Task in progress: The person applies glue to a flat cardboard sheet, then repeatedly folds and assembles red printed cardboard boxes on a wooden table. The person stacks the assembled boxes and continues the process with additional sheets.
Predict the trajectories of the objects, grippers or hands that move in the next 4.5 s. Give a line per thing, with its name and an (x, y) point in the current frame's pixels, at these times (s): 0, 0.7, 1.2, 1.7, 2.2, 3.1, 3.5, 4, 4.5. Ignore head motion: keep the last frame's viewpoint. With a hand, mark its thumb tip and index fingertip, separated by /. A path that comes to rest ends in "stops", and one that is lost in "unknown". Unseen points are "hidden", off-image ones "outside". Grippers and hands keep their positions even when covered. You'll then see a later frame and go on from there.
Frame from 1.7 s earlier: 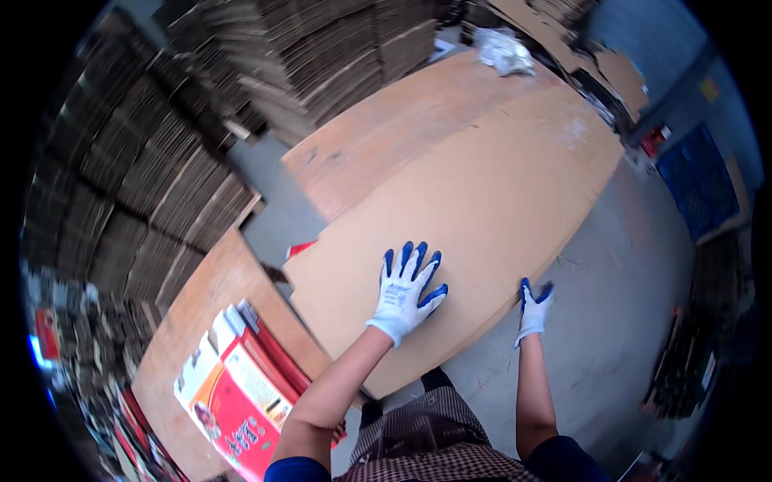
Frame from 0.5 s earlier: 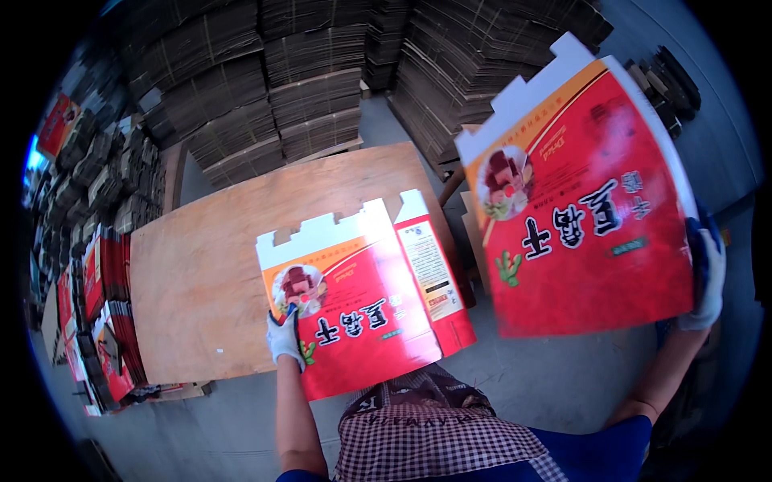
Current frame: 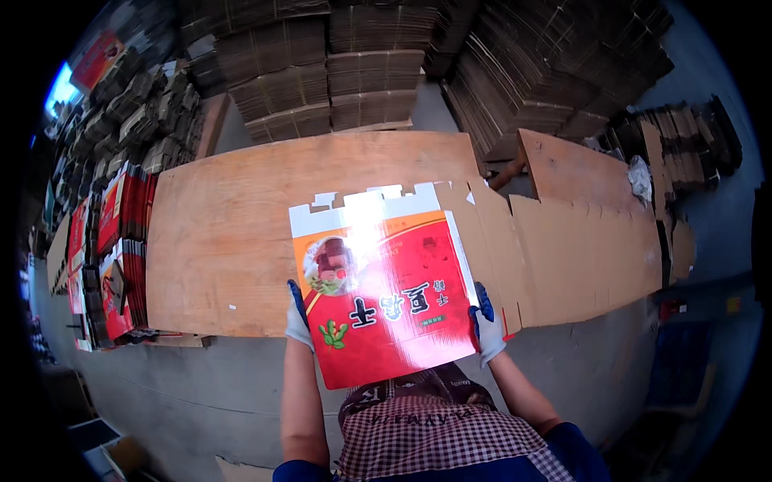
red printed cardboard box blank: (585, 259) (585, 259) (585, 259) (585, 259) (585, 259) (593, 254) (587, 237) (418, 276) (427, 268)
left hand: (293, 281)/(316, 275) (371, 266)/(359, 242) (446, 260)/(438, 235) unknown
right hand: (475, 307)/(479, 285) (500, 303)/(509, 287) (509, 241)/(505, 229) (459, 218)/(457, 207) (460, 258)/(468, 236) (562, 296)/(569, 275) (700, 297)/(695, 273) (473, 318)/(491, 293) (537, 284)/(540, 274)

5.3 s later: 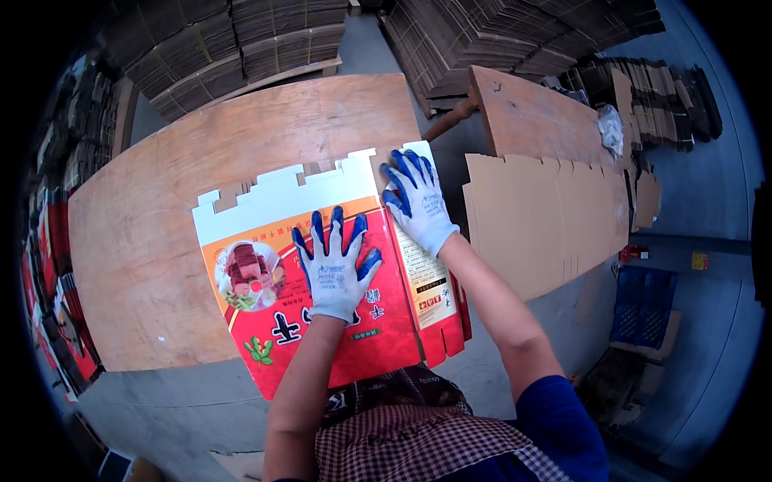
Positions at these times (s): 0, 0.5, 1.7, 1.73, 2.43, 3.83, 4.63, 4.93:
red printed cardboard box blank: (551, 219) (551, 219) (551, 233) (555, 237) (366, 278) (333, 270) (331, 271) (341, 266)
left hand: (377, 259)/(359, 224) (376, 258)/(359, 225) (303, 285)/(286, 254) (300, 289)/(282, 257) (260, 290)/(238, 256) (378, 258)/(368, 227) (371, 257)/(361, 225) (367, 254)/(355, 220)
right hand: (390, 194)/(386, 167) (386, 192)/(385, 166) (529, 275)/(546, 244) (550, 273)/(566, 242) (470, 296)/(475, 259) (397, 190)/(390, 169) (389, 232)/(397, 200) (438, 335)/(447, 311)

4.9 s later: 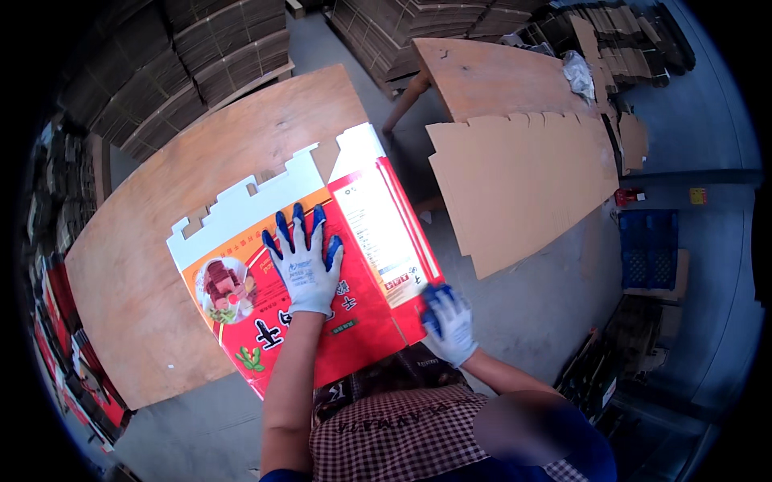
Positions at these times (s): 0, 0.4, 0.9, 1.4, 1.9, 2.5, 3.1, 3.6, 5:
red printed cardboard box blank: (311, 263) (197, 275) (197, 275) (197, 275) (197, 275) (197, 275) hidden hidden hidden
red printed cardboard box blank: (525, 183) (533, 187) (589, 185) (320, 283) (306, 274) (291, 284) (304, 282) (315, 262) (298, 270)
left hand: (336, 246)/(317, 216) (315, 262)/(297, 229) (282, 293)/(258, 270) (250, 308)/(224, 276) (238, 319)/(217, 280) (237, 333)/(218, 287) (266, 295)/(243, 264) (348, 254)/(330, 225) (349, 256)/(333, 226)
right hand: (425, 315)/(429, 289) (450, 237)/(469, 206) (726, 262)/(724, 223) (435, 262)/(438, 224) (429, 280)/(438, 228) (435, 304)/(452, 246) (383, 296)/(391, 256) (459, 208)/(455, 197) (340, 188)/(336, 162)

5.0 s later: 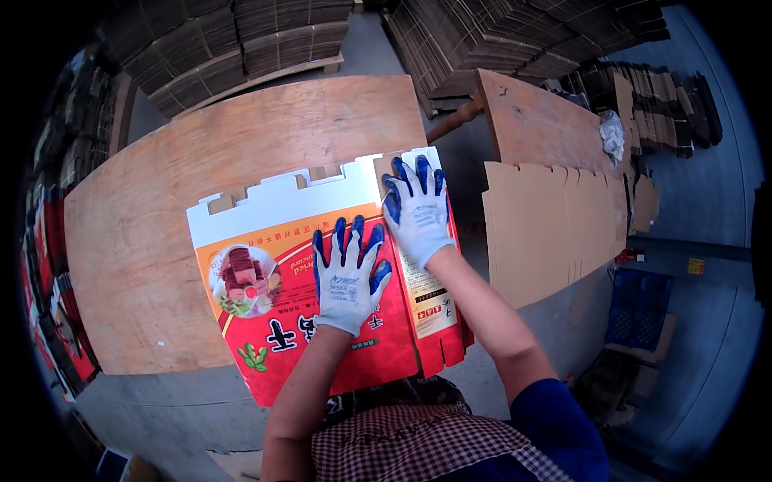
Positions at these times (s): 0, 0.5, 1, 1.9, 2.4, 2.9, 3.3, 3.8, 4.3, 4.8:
red printed cardboard box blank: (561, 227) (561, 227) (561, 227) (561, 227) (561, 227) (561, 227) (561, 227) (567, 243) (425, 263) (351, 277)
left hand: (385, 272)/(374, 239) (366, 210)/(360, 177) (377, 181)/(373, 152) (368, 175)/(361, 137) (379, 193)/(372, 155) (373, 189)/(359, 151) (334, 232)/(324, 197) (252, 296)/(207, 284) (245, 312)/(231, 288) (252, 291)/(232, 270)
right hand: (389, 202)/(389, 175) (390, 201)/(385, 180) (396, 200)/(395, 179) (386, 193)/(387, 178) (388, 212)/(403, 178) (404, 333)/(419, 303) (465, 281)/(499, 251) (556, 273)/(569, 247) (603, 322)/(606, 273) (418, 316)/(429, 285)

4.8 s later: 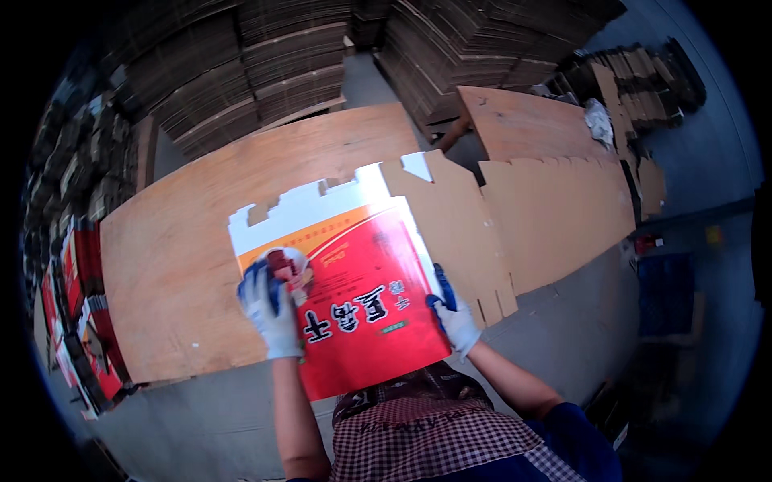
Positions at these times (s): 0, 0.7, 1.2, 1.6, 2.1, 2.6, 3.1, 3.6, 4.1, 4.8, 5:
red printed cardboard box blank: (368, 271) (362, 273) (354, 275) (353, 273) (352, 266) (355, 258) (356, 254) (358, 250) (358, 249) (362, 255) (360, 260)
right hand: (431, 301)/(439, 272) (464, 202)/(461, 184) (397, 204)/(393, 190) (393, 205)/(390, 192) (395, 203)/(392, 188) (398, 202)/(394, 186) (402, 202)/(399, 184) (400, 200)/(393, 180) (401, 199)/(398, 183) (396, 194)/(395, 176) (396, 197)/(398, 172)

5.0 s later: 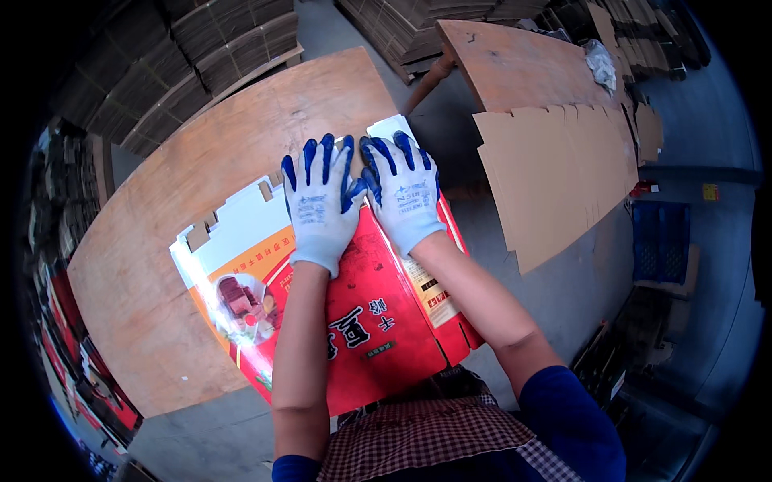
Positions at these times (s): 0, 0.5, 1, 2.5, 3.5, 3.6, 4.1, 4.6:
red printed cardboard box blank: (558, 178) (558, 178) (558, 178) (353, 278) (340, 273) (337, 276) (334, 277) (328, 281)
left hand: (353, 188)/(346, 142) (355, 183)/(336, 137) (330, 183)/(310, 142) (236, 331)/(213, 304) (378, 259)/(349, 225) (381, 259)/(353, 225) (381, 260)/(354, 225) (373, 260)/(350, 225)
right hand: (369, 179)/(367, 145) (376, 222)/(382, 181) (465, 325)/(472, 289) (454, 290)/(459, 243) (465, 203)/(458, 173) (420, 182)/(412, 147) (388, 182)/(380, 163) (397, 228)/(394, 193)

